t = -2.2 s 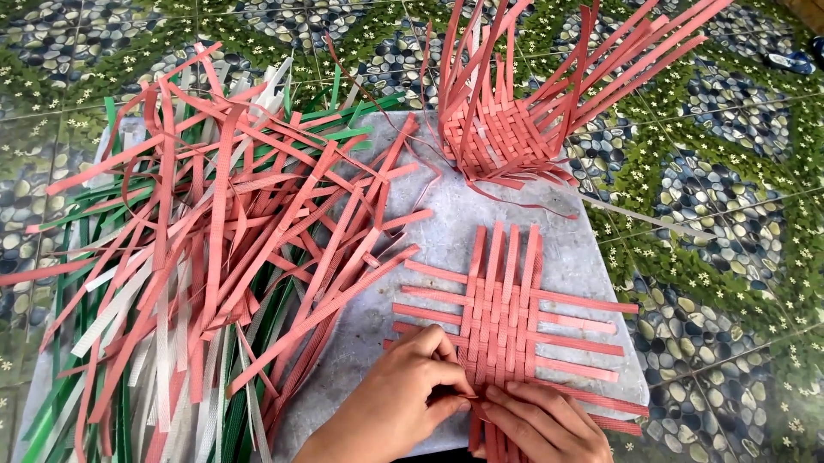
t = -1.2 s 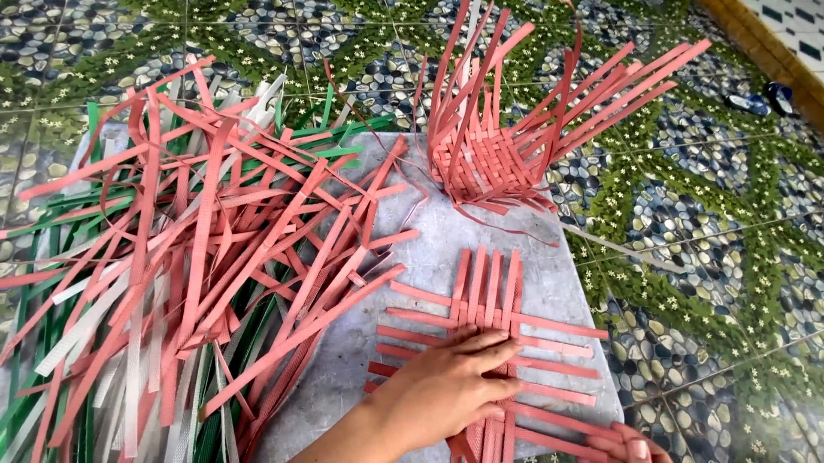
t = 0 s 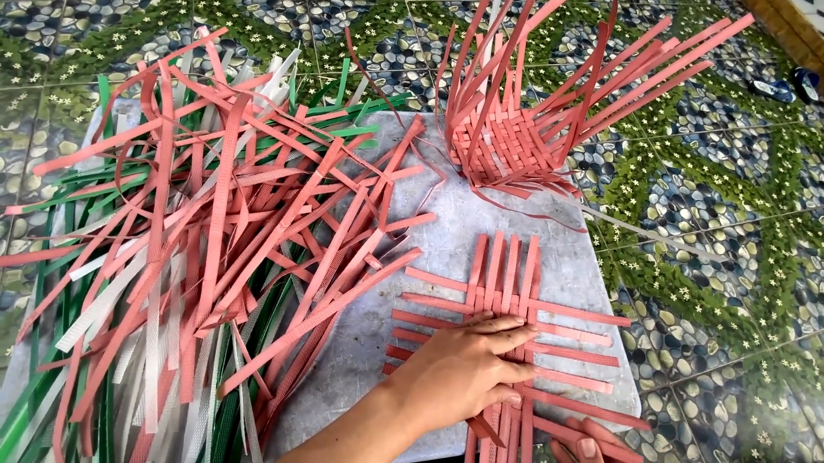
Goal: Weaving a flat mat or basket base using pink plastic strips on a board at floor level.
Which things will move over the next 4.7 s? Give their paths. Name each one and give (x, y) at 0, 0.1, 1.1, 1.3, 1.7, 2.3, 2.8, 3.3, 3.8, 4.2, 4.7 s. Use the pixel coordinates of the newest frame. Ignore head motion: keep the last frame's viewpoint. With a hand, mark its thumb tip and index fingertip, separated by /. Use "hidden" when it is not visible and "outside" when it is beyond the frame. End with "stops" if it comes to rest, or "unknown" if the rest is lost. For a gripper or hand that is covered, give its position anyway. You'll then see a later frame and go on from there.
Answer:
left hand: (510, 396)/(536, 373) (510, 397)/(537, 372) (482, 412)/(533, 368) (476, 405)/(530, 371) (529, 413)/(514, 370) (525, 382)/(534, 365) (514, 375)/(527, 365) (506, 371)/(527, 361) (520, 388)/(516, 363) (517, 403)/(520, 363) (508, 402)/(524, 369)

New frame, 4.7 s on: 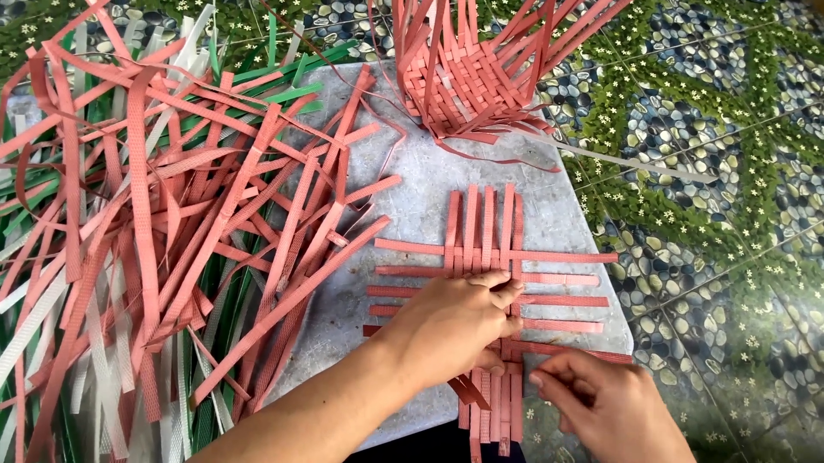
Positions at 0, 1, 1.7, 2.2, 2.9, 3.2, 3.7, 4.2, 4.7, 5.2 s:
left hand: (502, 364)/(516, 328) (461, 312)/(524, 325) (500, 353)/(519, 330) (500, 325)/(503, 336) (528, 322)/(507, 308) (475, 339)/(457, 341) (464, 356)/(454, 346) (477, 358)/(457, 345) (503, 355)/(455, 346) (478, 366)/(480, 333)
right hand: (540, 381)/(538, 380) (586, 386)/(586, 390) (608, 367)/(611, 347) (588, 352)/(572, 344) (560, 348)/(532, 340) (562, 346)/(530, 340) (533, 345)/(536, 353) (529, 348)/(538, 354) (520, 342)/(524, 348) (528, 348)/(527, 342)

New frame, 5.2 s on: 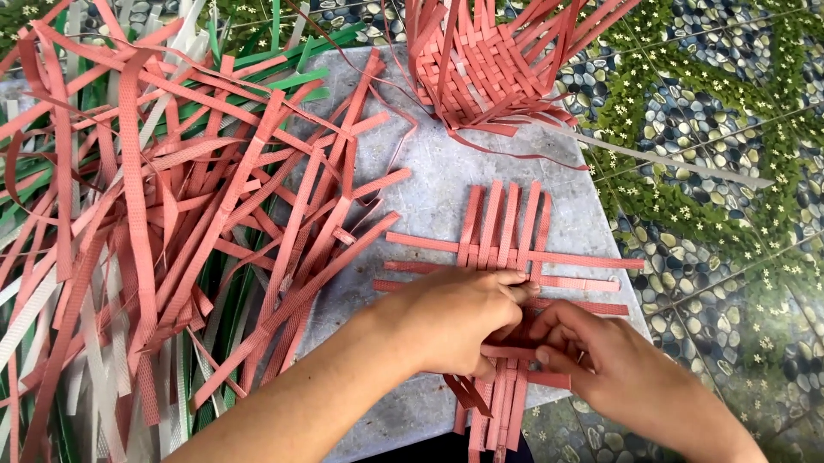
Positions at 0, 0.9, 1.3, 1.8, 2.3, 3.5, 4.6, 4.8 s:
flat pink woven mat: (496, 316) (499, 307) (498, 304) (501, 306) (493, 290) (486, 294) (491, 288) (486, 281)
left hand: (488, 373)/(490, 337) (504, 366)/(523, 268) (503, 356)/(528, 272) (497, 320)/(513, 252) (474, 330)/(477, 270) (489, 399)/(469, 284) (498, 366)/(482, 261) (495, 371)/(478, 255)
right hand: (541, 355)/(539, 347) (539, 352)/(528, 287) (544, 351)/(530, 290) (538, 349)/(522, 284) (527, 331)/(516, 261) (580, 325)/(598, 292) (574, 368)/(595, 313) (482, 387)/(509, 287)

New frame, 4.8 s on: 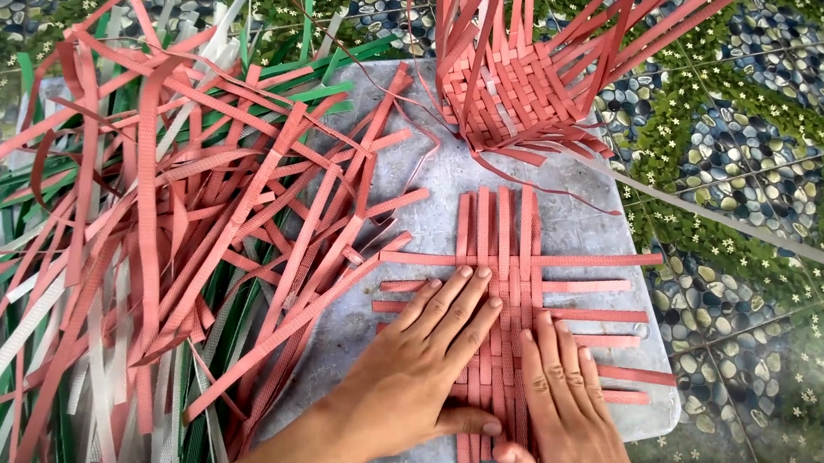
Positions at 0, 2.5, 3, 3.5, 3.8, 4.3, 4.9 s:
flat pink woven mat: (502, 329) (542, 357) (495, 413) (507, 391) stops
left hand: (504, 433)/(496, 301) (456, 377)/(476, 372) unknown

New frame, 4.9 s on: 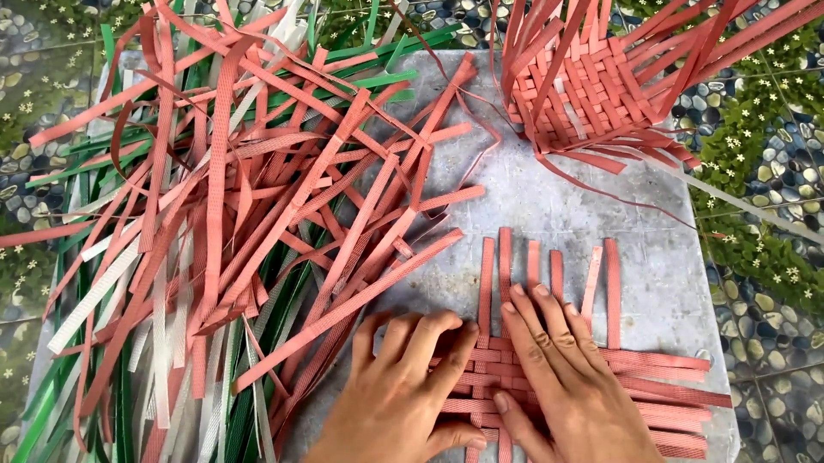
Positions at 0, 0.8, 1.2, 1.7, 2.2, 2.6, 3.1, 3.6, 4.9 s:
left hand: (482, 450)/(467, 336) outside/(472, 339) (443, 364)/(423, 340) (451, 387)/(461, 344) (412, 349)/(399, 311) (445, 357)/(452, 329) (499, 350)/(495, 346) (498, 332)/(487, 338) (488, 346)/(484, 332)
right hand: (497, 391)/(501, 308) (494, 395)/(482, 319) (480, 399)/(476, 319) (483, 398)/(479, 319) (481, 394)/(490, 304) (479, 398)/(501, 308) (484, 402)/(502, 311) (503, 394)/(527, 310) (506, 392)/(531, 312)

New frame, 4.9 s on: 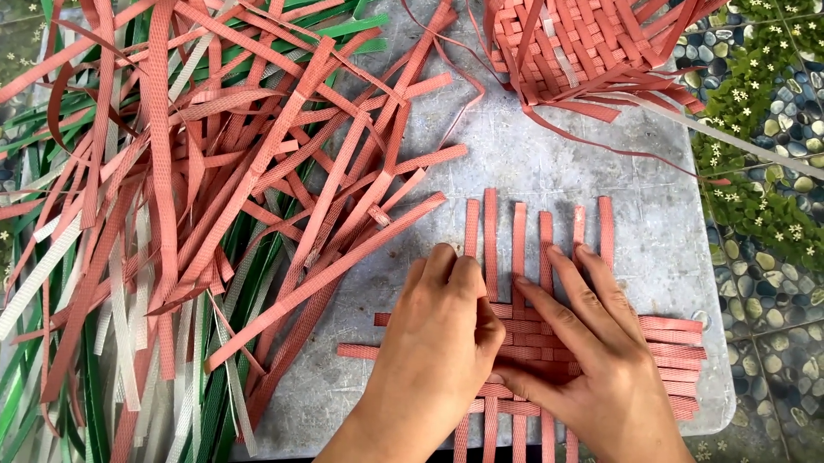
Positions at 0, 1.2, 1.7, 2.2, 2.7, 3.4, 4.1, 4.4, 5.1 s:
left hand: (481, 320)/(475, 306) (480, 309)/(477, 305) (479, 289)/(472, 322) (440, 319)/(444, 321) (431, 331)/(439, 298) (457, 382)/(473, 368) (524, 312)/(508, 317) (534, 314)/(513, 304) (531, 322)/(515, 324)
right hand: (500, 367)/(526, 283) (500, 363)/(522, 278) (495, 367)/(522, 285) (496, 365)/(504, 301) (494, 366)/(507, 290) (497, 366)/(506, 301) (512, 371)/(529, 270) (525, 367)/(541, 296) (530, 363)/(545, 292)

